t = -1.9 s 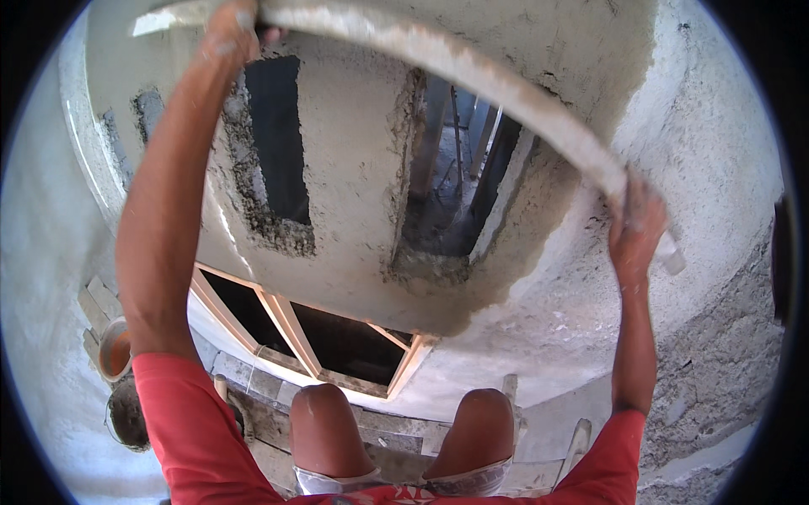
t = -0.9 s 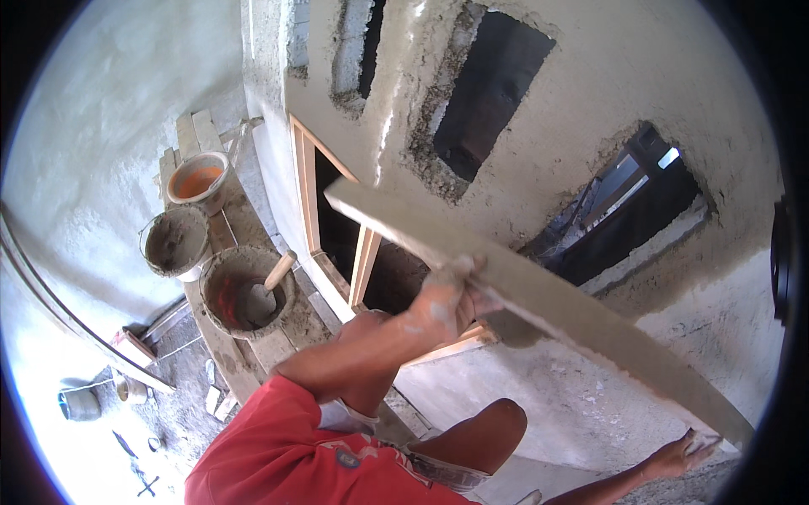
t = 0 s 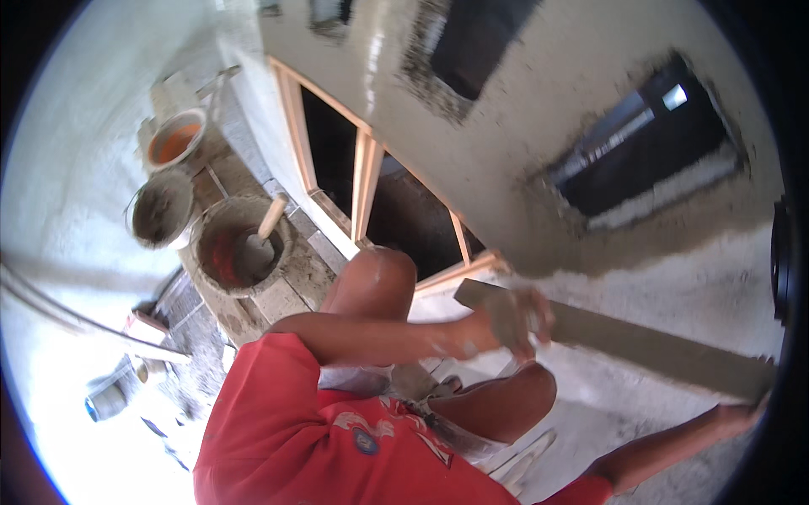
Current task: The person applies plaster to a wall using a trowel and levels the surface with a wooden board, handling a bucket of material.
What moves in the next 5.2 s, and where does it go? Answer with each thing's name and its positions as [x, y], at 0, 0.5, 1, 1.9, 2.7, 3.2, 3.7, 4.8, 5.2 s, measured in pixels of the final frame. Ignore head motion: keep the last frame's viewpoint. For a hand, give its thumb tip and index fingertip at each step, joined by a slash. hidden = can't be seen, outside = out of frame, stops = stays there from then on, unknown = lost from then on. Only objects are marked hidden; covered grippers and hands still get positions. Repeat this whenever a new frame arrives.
mortar-coated bucket with reddish interior: [240, 246] [240, 246] [240, 246] [240, 246] [246, 249] [254, 234] [255, 231] [265, 232] [265, 229]
wooden-handled trowel: [262, 237] [262, 237] [262, 237] [262, 237] [264, 236] [261, 211] [270, 231] [287, 210] [266, 243]
left hand: [540, 332]/[550, 305] [449, 153]/[458, 134] [486, 164]/[482, 149] [221, 218]/[189, 211] [245, 287]/[227, 283] [238, 269]/[222, 265] [225, 250]/[225, 248] [234, 253]/[231, 240] [234, 247]/[234, 237]

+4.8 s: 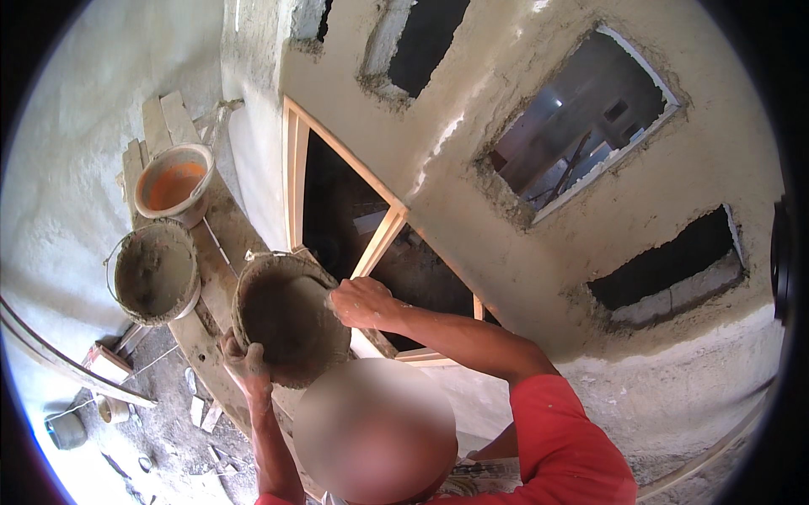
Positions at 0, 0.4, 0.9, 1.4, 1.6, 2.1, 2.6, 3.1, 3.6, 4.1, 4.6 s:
mortar-coated bucket with reddish interior: [291, 321] [291, 318] [298, 320] [295, 323] [297, 322] [304, 318] [332, 297] [364, 286] [345, 304] [354, 307] [409, 286]
wooden-handled trowel: [321, 300] [300, 340] [317, 318] [315, 296] [320, 322] [346, 302] [367, 322] [429, 283] [545, 263] [548, 211] [437, 300]
left hand: [256, 347]/[250, 328] [258, 341]/[256, 327] [263, 339]/[258, 321] [263, 343]/[253, 320] [263, 339]/[251, 312] [268, 335]/[262, 317] [295, 313]/[294, 296] [318, 299]/[319, 286] [301, 317]/[294, 295] [312, 318]/[306, 291] [384, 294]/[377, 279]
right hand: [347, 313]/[350, 312] [332, 344]/[336, 344] [341, 337]/[345, 334] [342, 304]/[348, 300] [348, 330]/[351, 328] [377, 306]/[378, 295] [400, 327]/[397, 310] [474, 304]/[473, 284] [613, 267]/[598, 236] [592, 243]/[586, 201] [484, 305]/[477, 294]

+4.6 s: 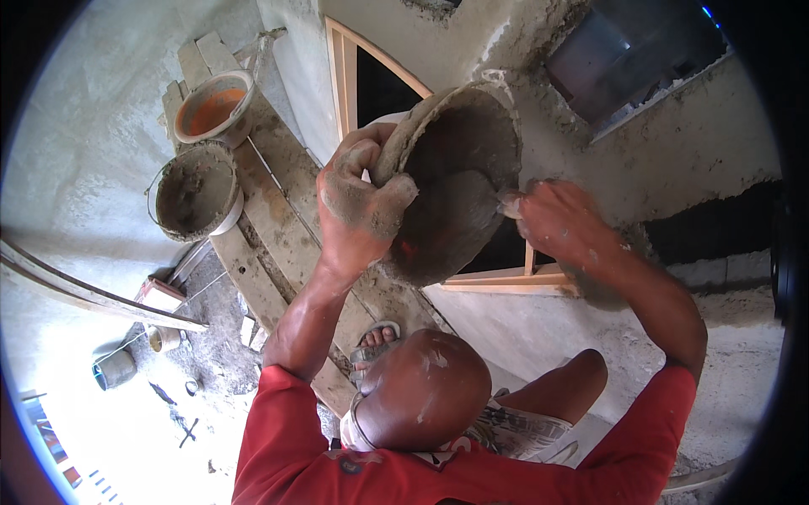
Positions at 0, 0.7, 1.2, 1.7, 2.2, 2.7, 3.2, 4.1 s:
mortar-coated bucket with reddish interior: [445, 184] [425, 182] [400, 194] [428, 192] [460, 179] [443, 173] [417, 178] [466, 160]
wooden-handled trowel: [478, 206] [501, 180] [647, 35] [526, 179] [474, 216] [531, 160] hidden [481, 200]
left hand: [409, 184]/[405, 170] [363, 183]/[363, 143] [345, 202]/[346, 198] [382, 190]/[379, 153] [409, 179]/[399, 162] [384, 170]/[382, 160] [357, 186]/[361, 170] [402, 157]/[392, 139]
right hand: [530, 219]/[524, 208] [565, 224]/[566, 180] [698, 82]/[691, 61] [591, 201]/[576, 177] [526, 238]/[517, 210] [601, 208]/[599, 164] unknown

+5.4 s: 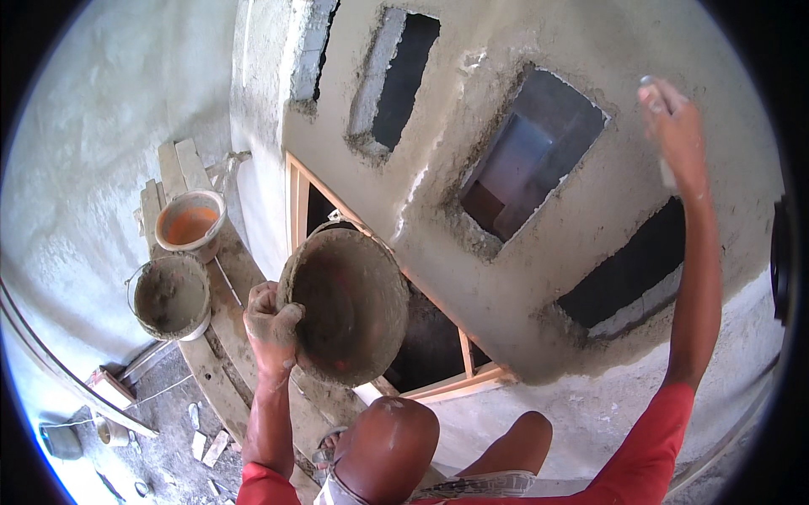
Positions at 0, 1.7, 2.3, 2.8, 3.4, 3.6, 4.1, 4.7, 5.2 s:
long wooden screed board: [723, 447] [685, 477] [612, 449] [580, 400] [511, 343] [512, 343] [513, 302] [533, 279] [565, 242]
mortar-coated bucket with reddish interior: [344, 306] [260, 352] stops
wooden-handled trowel: [655, 114] [281, 348] stops
left hand: [298, 311]/[296, 303] [352, 307]/[315, 269] [527, 428]/[506, 448] [504, 375]/[502, 368] [473, 310]/[456, 298] [480, 314]/[460, 300] [494, 283]/[457, 266] [510, 254]/[469, 238] [536, 195]/[494, 171]
right hand: [634, 93]/[638, 90] [696, 459]/[713, 470] [707, 454]/[710, 445] [648, 416]/[645, 412] [595, 411]/[586, 405] [592, 414]/[584, 408] [591, 406]/[583, 399] [602, 399]/[593, 391] [627, 378]/[614, 370]

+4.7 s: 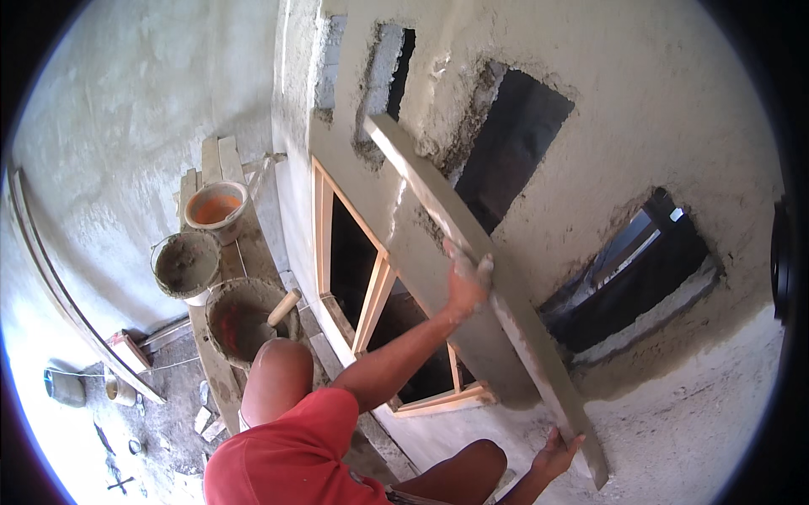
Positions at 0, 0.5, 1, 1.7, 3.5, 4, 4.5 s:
long wooden screed board: [499, 284] [523, 241] [523, 263] [568, 208] [534, 303] [406, 288] [414, 308]
left hand: [485, 259]/[446, 240] [506, 194]/[465, 171] [511, 226]/[472, 207] [545, 151]/[520, 144] [485, 268]/[457, 257] [312, 297]/[332, 272] [294, 307]/[320, 280]
right hand: [584, 438]/[579, 427] [613, 417]/[602, 406] [610, 435]/[601, 422] [653, 412]/[643, 397] [698, 446]/[694, 425] unknown

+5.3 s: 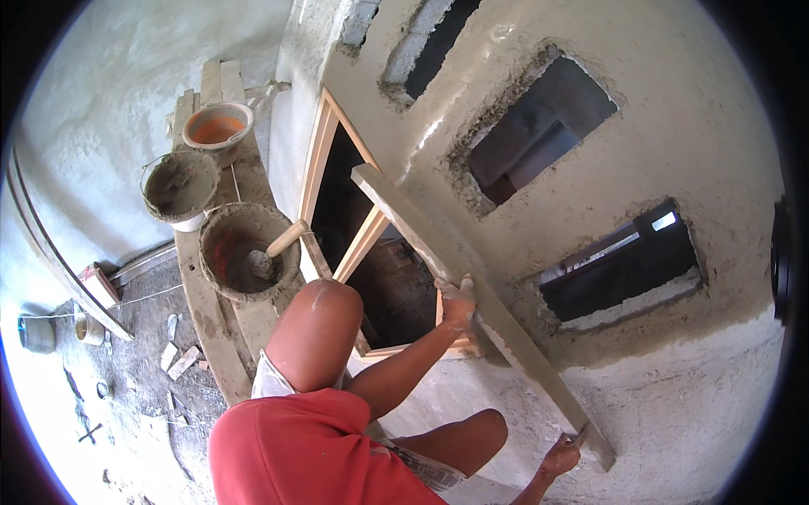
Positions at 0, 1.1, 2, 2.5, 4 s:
long wooden screed board: [487, 306] [575, 201] [664, 171] [712, 244] [502, 269]
left hand: [469, 276]/[446, 275] [588, 178]/[572, 185] [649, 99]/[636, 89] unknown
right hand: [561, 438]/[587, 428] [574, 406]/[596, 402] [669, 391]/[691, 381] [703, 375]/[720, 362] [533, 417]/[549, 409]

